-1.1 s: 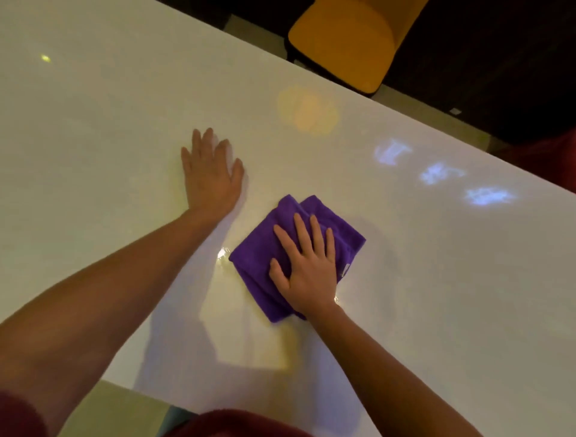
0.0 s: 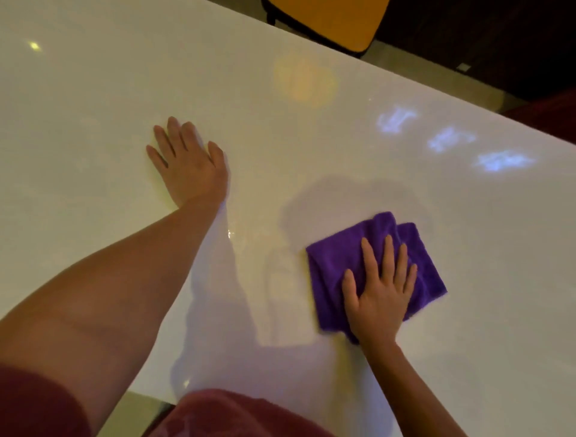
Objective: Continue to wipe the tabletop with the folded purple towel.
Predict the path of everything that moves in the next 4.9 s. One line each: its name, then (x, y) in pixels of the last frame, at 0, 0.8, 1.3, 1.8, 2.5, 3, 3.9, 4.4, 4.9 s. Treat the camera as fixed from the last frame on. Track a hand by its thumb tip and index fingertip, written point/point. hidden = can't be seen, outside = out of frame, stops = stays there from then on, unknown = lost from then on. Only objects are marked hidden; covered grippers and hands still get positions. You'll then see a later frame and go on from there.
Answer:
folded purple towel: (373, 275) (196, 227) (100, 161) (115, 307) outside (3, 233) outside outside outside
left hand: (208, 147)/(184, 129) outside outside outside outside outside outside outside outside
right hand: (350, 270)/(368, 243) (167, 232)/(175, 196) (60, 169)/(75, 135) (87, 316)/(101, 277) outside outside outside outside outside

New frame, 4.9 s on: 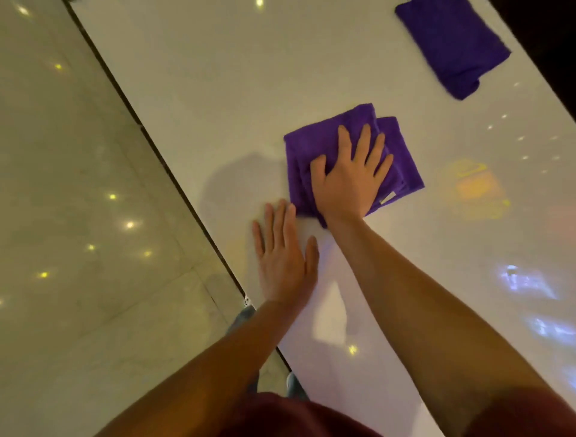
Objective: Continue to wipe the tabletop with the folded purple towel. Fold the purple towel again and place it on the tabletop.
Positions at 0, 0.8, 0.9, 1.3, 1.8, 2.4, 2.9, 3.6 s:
folded purple towel: (351, 165) (310, 191) (312, 167) (354, 152) (461, 302) (448, 195) outside outside
left hand: (308, 236)/(285, 207) (236, 121)/(215, 103) (234, 120)/(216, 102) (235, 131)/(219, 106) (366, 231)/(374, 200) (477, 153)/(443, 177) outside outside
right hand: (325, 156)/(347, 132) (283, 185)/(302, 158) (283, 160)/(304, 136) (334, 138)/(351, 121) (470, 287)/(477, 271) (494, 174)/(545, 176) (497, 29)/(456, 36) outside

